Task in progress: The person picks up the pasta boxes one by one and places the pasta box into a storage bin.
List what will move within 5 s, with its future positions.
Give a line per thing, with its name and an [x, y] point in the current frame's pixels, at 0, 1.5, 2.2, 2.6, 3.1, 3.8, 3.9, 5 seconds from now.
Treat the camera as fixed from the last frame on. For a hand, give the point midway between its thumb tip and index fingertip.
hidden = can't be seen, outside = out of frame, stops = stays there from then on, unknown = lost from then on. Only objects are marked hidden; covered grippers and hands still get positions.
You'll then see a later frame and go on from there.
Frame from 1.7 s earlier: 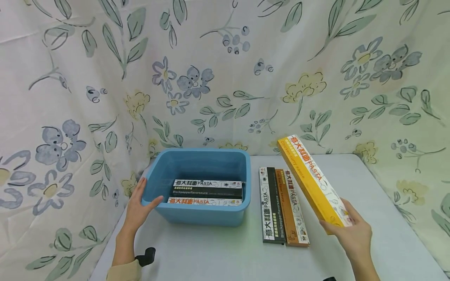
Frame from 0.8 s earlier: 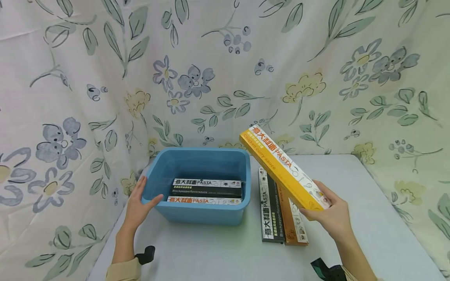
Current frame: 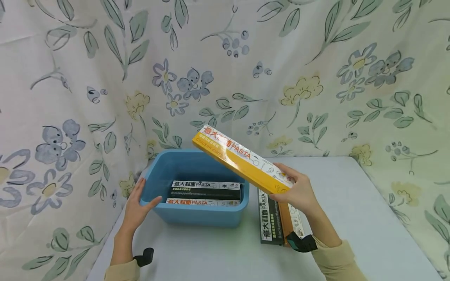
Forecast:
yellow and white pasta box: [243, 160] [202, 184] [201, 190] [199, 193] [195, 194] [191, 194] [192, 194] [202, 198]
right hand: [272, 181] [226, 185] [219, 189] [215, 190] [207, 191] [202, 190] [202, 190] [229, 188]

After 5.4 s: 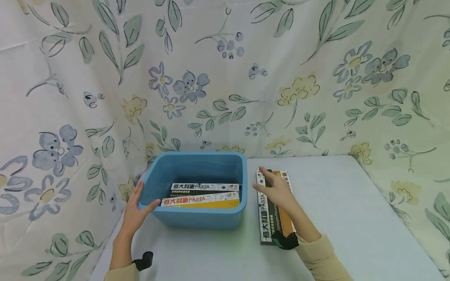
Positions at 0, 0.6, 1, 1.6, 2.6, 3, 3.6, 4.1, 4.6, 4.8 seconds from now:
brown and white pasta box: [285, 212] [285, 212] [285, 212] [284, 202] [288, 210] [290, 207] [289, 191] [283, 176] [267, 165] [261, 165]
right hand: [257, 177] [286, 208] [290, 224] [293, 233] [300, 244] [304, 240] [307, 223] [301, 208] [291, 196] [287, 194]

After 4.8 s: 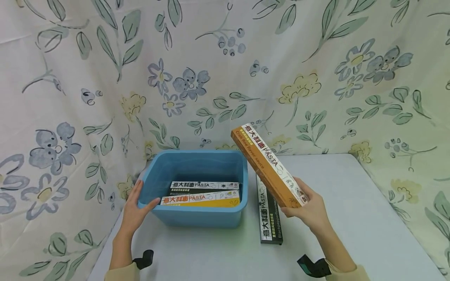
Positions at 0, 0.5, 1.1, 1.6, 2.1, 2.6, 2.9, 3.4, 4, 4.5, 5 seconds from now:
brown and white pasta box: [269, 165] [259, 163] [241, 163] [225, 162] [217, 168] [218, 170] [213, 172] [206, 174] [200, 175] [197, 175] [202, 183]
right hand: [289, 193] [281, 187] [267, 180] [252, 175] [242, 173] [239, 169] [229, 169] [219, 171] [212, 172] [209, 172] [212, 169]

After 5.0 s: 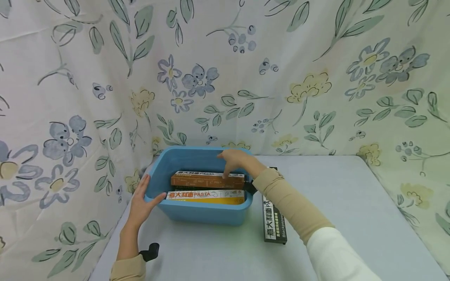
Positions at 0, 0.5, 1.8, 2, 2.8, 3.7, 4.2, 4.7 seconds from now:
black and white pasta box: [271, 209] [271, 209] [271, 209] [271, 209] [271, 209] [280, 201] [287, 192] [291, 185]
right hand: [218, 167] [227, 154] [281, 189] [283, 201] [276, 224] [283, 222] [288, 213] [295, 205]

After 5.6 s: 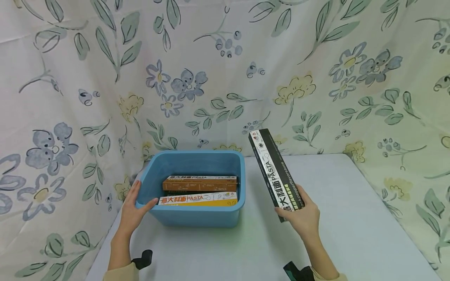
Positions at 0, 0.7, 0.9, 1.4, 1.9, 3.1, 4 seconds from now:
black and white pasta box: [276, 172] [263, 168] [259, 167] [244, 167] [229, 172] [204, 191] [194, 193]
right hand: [287, 197] [278, 192] [275, 190] [265, 185] [259, 183] [224, 183] [203, 188]

